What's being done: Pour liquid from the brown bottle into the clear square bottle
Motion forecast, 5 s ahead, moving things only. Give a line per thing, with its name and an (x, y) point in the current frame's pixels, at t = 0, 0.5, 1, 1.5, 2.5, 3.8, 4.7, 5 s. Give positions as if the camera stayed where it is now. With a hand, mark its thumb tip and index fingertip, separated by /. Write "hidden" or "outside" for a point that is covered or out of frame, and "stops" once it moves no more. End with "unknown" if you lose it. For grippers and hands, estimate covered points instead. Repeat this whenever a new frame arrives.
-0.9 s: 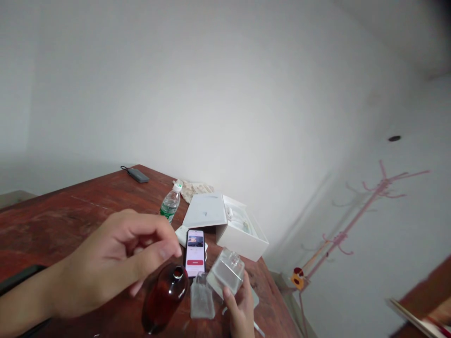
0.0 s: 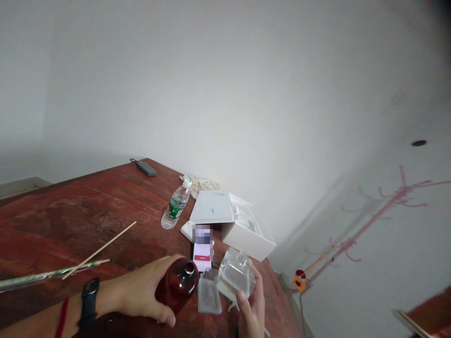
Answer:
brown bottle: (178, 286) (179, 289) (179, 295) (179, 296) (180, 296) (183, 291) (184, 297) (183, 301)
clear square glass bottle: (235, 275) (233, 280) (232, 290) (231, 289) (232, 286) (231, 287) (232, 293) (233, 295)
left hand: (176, 336)/(194, 270) outside/(199, 274) outside/(203, 285) outside/(197, 286) outside/(191, 290) outside/(201, 284) outside/(201, 286) outside/(199, 288)
right hand: (240, 290)/(246, 265) (243, 299)/(239, 265) (252, 301)/(238, 266) (248, 302)/(235, 268) (250, 296)/(236, 268) (248, 299)/(236, 265) (245, 313)/(240, 267) (244, 318)/(242, 267)

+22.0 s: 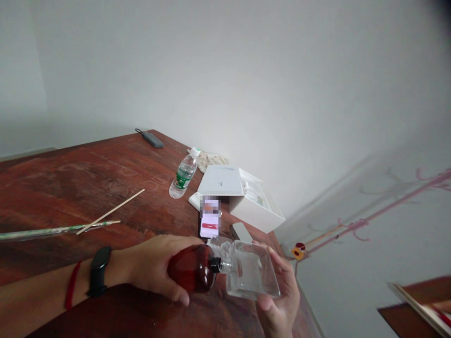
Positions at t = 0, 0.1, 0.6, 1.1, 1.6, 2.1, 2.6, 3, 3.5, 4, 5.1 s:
clear square glass bottle: (251, 270) (251, 270) (251, 270) (251, 270) (251, 270) (251, 270) (250, 269) (249, 267) (248, 266) (248, 263) (251, 259)
left hand: (194, 319)/(209, 262) (195, 318)/(209, 262) (193, 317)/(208, 262) (195, 319)/(209, 262) (193, 317)/(209, 262) (195, 317)/(209, 264) (194, 316)/(208, 259) (195, 318)/(210, 257) (194, 315)/(210, 254) (192, 304)/(207, 249) (193, 307)/(206, 246)
right hand: (262, 304)/(269, 254) (263, 303)/(268, 253) (263, 301)/(267, 253) (263, 303)/(267, 253) (263, 303)/(267, 254) (262, 301)/(267, 253) (259, 307)/(266, 254) (257, 302)/(265, 252) (259, 293)/(263, 250) (256, 285)/(261, 245) (257, 285)/(260, 242)

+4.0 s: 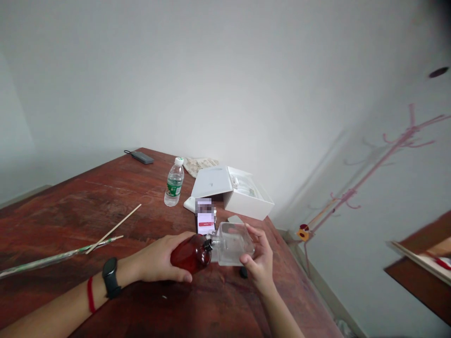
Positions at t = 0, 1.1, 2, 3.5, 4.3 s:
clear square glass bottle: (235, 244) (233, 239) (222, 231) stops
left hand: (193, 287)/(202, 242) (191, 286)/(201, 240) (184, 279)/(196, 239) (184, 288)/(194, 246) (185, 289)/(196, 246)
right hand: (241, 259)/(245, 228) (237, 256)/(241, 224) (228, 244)/(230, 212) (228, 247)/(233, 216) (229, 256)/(233, 217)

